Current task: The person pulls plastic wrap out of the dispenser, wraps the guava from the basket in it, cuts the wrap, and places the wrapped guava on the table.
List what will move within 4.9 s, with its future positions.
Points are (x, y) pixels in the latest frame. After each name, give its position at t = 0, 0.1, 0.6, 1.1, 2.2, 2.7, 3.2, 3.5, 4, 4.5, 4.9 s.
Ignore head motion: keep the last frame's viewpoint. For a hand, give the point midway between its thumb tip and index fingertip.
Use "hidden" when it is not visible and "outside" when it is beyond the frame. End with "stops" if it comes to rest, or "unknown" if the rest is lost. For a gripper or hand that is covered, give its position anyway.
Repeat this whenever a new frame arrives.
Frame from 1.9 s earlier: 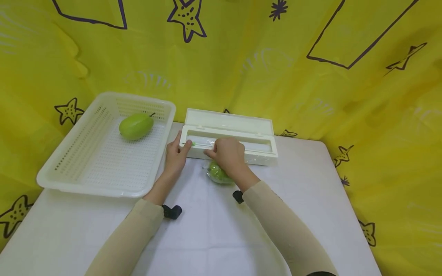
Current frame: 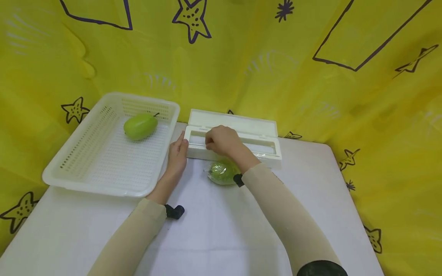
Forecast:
small green slide cutter: hidden hidden hidden hidden hidden hidden hidden hidden (234, 148) (269, 154) (274, 154)
left hand: (188, 135) (187, 135) (205, 152) (225, 159) (215, 146) stops
right hand: (210, 147) (215, 147) (217, 147) (216, 146) (216, 146) (217, 147) (220, 148) (218, 148) (235, 149) (270, 155) (277, 156)

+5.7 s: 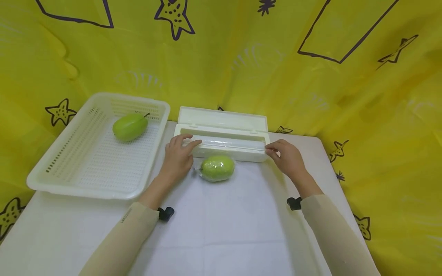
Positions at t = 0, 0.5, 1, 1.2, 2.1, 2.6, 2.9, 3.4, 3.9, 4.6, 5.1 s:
left hand: (198, 148) (201, 152) (205, 156) (204, 157) (203, 160) (211, 173) (208, 172) (213, 177) (217, 188) (223, 169) (222, 174)
right hand: (269, 149) (246, 152) (245, 153) (247, 153) (232, 166) (232, 169) (230, 172) (230, 170) (231, 171) (228, 181) (234, 170)

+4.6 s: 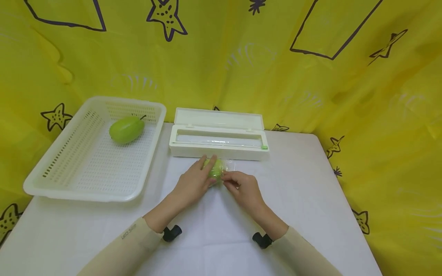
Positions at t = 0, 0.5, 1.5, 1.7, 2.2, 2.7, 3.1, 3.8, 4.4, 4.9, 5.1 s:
left hand: (220, 168) (220, 173) (215, 169) (214, 167) (213, 163) (213, 168) (195, 174) (199, 172) (198, 166) (197, 173) (198, 171)
right hand: (225, 180) (231, 169) (215, 169) (214, 169) (206, 188) (217, 163) (213, 170) (210, 170) (212, 173) stops

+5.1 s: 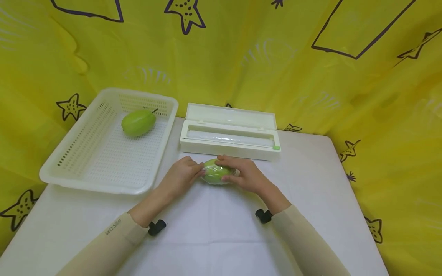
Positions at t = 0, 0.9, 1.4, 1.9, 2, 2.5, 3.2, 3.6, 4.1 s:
green guava in plastic wrap: (219, 172) (225, 178) (225, 178) (225, 180) (225, 179) (222, 182) (225, 185) (220, 178) (223, 183)
left hand: (208, 169) (212, 176) (212, 174) (213, 178) (213, 179) (214, 174) (220, 183) (221, 173) (221, 176)

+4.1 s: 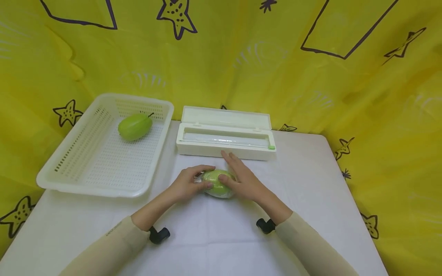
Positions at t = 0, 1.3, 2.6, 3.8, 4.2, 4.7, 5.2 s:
green guava in plastic wrap: (219, 183) (218, 178) (217, 178) (217, 176) (215, 166) (221, 169) (252, 172)
left hand: (217, 177) (217, 176) (214, 176) (213, 171) (208, 171) (214, 169) (243, 171)
right hand: (221, 168) (221, 175) (234, 171) (236, 171) (234, 168) (236, 165) (267, 168)

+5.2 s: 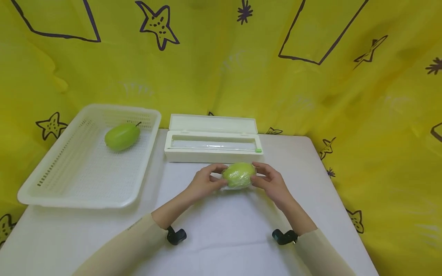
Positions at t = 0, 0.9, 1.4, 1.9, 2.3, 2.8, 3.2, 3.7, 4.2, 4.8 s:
green guava in plastic wrap: (239, 175) (277, 180) (283, 174) (282, 175) (285, 175) (285, 176) (283, 175) (278, 172) stops
left hand: (230, 175) (274, 169) (282, 181) (280, 181) (260, 171) (213, 158) (199, 160) (189, 148) stops
right hand: (254, 171) (291, 185) (296, 175) (297, 172) (300, 166) (292, 167) (289, 166) (264, 150) (246, 145) (246, 144)

